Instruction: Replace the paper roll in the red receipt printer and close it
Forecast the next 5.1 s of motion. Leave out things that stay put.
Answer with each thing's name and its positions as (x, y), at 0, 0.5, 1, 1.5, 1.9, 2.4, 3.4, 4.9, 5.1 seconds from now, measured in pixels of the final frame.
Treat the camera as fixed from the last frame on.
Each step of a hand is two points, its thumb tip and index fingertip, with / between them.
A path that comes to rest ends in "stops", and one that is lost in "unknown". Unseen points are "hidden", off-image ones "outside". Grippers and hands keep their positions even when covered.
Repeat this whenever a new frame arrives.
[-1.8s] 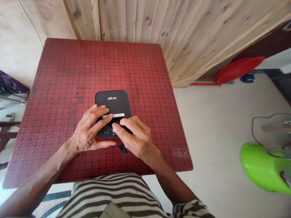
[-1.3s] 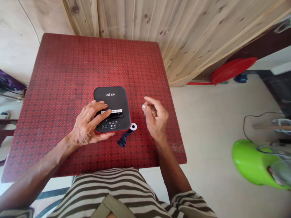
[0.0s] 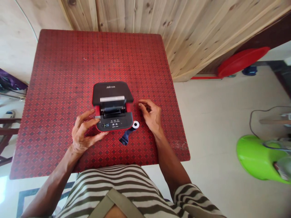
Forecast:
dark paper roll with white ends: (113, 110) (111, 105) (110, 103) (145, 91) (136, 101) stops
dark paper roll with white ends: (135, 126) (135, 126) (135, 126) (135, 126) (135, 126) (137, 124) (110, 106) stops
left hand: (107, 130)/(98, 120) (106, 130)/(98, 119) (107, 131)/(98, 119) (107, 129)/(99, 119) (107, 129)/(98, 118) (107, 130)/(98, 118) (107, 131)/(99, 119) (92, 104)/(86, 92) (94, 106)/(90, 97)
right hand: (139, 104)/(137, 103) (111, 102)/(108, 103) (111, 105)/(109, 103) (141, 92)/(146, 90) (133, 107)/(139, 99) (135, 128)/(135, 121) (111, 103)/(108, 104) (110, 112)/(103, 115) (111, 112)/(104, 115)

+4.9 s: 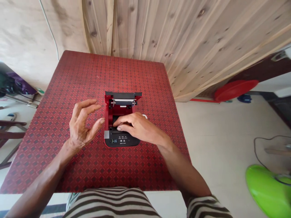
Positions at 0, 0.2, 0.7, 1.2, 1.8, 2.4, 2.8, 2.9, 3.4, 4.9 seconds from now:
left hand: (104, 118)/(101, 107) (105, 120)/(104, 111) (113, 125)/(114, 118) (115, 120)/(116, 121) (118, 107)/(116, 83) (118, 149)/(121, 125) (117, 147)/(119, 126) (116, 147)/(115, 125) (113, 144)/(107, 133) (113, 145)/(107, 133)
right hand: (118, 127)/(111, 129) (119, 126)/(112, 129) (120, 118)/(116, 118) (121, 124)/(121, 125) (123, 133)/(119, 132) (124, 135)/(118, 132) (125, 137)/(121, 130) (133, 139)/(133, 130) (130, 145)/(132, 136) (145, 147)/(139, 137)

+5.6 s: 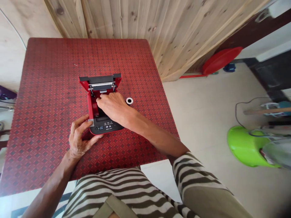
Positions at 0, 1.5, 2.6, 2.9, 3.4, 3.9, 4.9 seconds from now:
dark paper roll with white ends: (129, 102) (129, 102) (104, 106) (106, 110) (104, 109) (104, 107) hidden
dark paper roll with white ends: (104, 109) (130, 127) stops
left hand: (102, 133)/(91, 122) (102, 133)/(91, 121) (103, 135)/(92, 122) (103, 135)/(92, 121) (103, 135)/(91, 122) (93, 97)/(81, 71) (108, 134)/(106, 113)
right hand: (101, 101)/(101, 105) (133, 109)/(134, 100) (108, 103)/(104, 104) (109, 106)/(104, 104) (114, 112)/(99, 113) (109, 120)/(109, 122) (114, 123)/(110, 123)

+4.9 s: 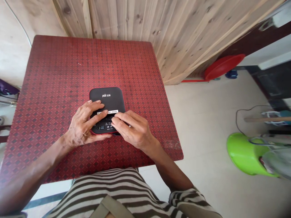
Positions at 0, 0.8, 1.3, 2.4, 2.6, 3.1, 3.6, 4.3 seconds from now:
dark paper roll with white ends: hidden hidden (108, 112) (106, 107) (106, 105) (142, 95) (129, 106) (129, 106)
dark paper roll with white ends: (131, 129) (131, 129) (131, 129) (131, 129) (131, 129) (131, 129) (131, 129) (136, 132)
left hand: (109, 134)/(108, 113) (101, 132)/(94, 121) (103, 133)/(95, 121) stops
right hand: (116, 124)/(111, 123) (130, 105)/(128, 109) (130, 105)/(128, 109) (105, 100)/(100, 101) (108, 105)/(103, 102) (140, 93)/(145, 92) (127, 111)/(133, 104) (130, 139)/(126, 126)

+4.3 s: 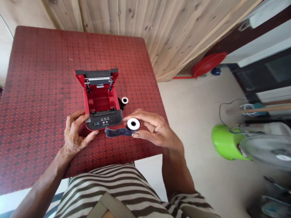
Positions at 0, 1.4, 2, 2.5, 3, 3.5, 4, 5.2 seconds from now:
dark paper roll with white ends: (132, 126) (99, 104) (100, 102) hidden hidden hidden hidden (99, 104)
left hand: (98, 129)/(89, 115) (94, 133)/(88, 116) (85, 78)/(75, 52) (103, 136)/(101, 107) (105, 131)/(101, 108) (97, 130)/(89, 119) stops
right hand: (126, 133)/(122, 121) (101, 117)/(98, 116) (104, 112)/(99, 113) (108, 126)/(103, 122) (116, 121)/(109, 116) (123, 117)/(122, 122) (123, 117)/(122, 121) (101, 104)/(99, 102)

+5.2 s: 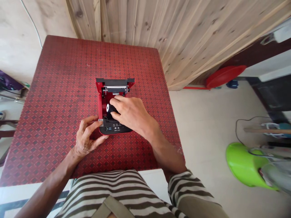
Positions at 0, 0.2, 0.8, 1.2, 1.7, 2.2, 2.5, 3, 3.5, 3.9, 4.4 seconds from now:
dark paper roll with white ends: (136, 108) (136, 108) (136, 108) (135, 109) (161, 135) (112, 109) (112, 110) (113, 109) (115, 107) hidden hidden
dark paper roll with white ends: (112, 109) (128, 109) (135, 129) (135, 129) (135, 129) (135, 129) (135, 129) hidden hidden hidden hidden
left hand: (107, 134)/(101, 122) (107, 133)/(101, 122) (107, 133)/(100, 120) (107, 133)/(101, 121) (108, 134)/(101, 121) (108, 135)/(101, 122) (107, 134)/(102, 121) (106, 136)/(100, 122) (108, 88)/(103, 68) (111, 125)/(114, 104) (115, 138)/(117, 115)
right hand: (113, 109)/(111, 107) (127, 113)/(127, 107) (132, 134)/(133, 125) (136, 115)/(137, 106) (153, 139)/(141, 124) (117, 107)/(114, 111) (116, 105)/(114, 109) (118, 119)/(110, 121) (118, 127)/(113, 123) (122, 127)/(116, 127) (117, 132)/(121, 122)

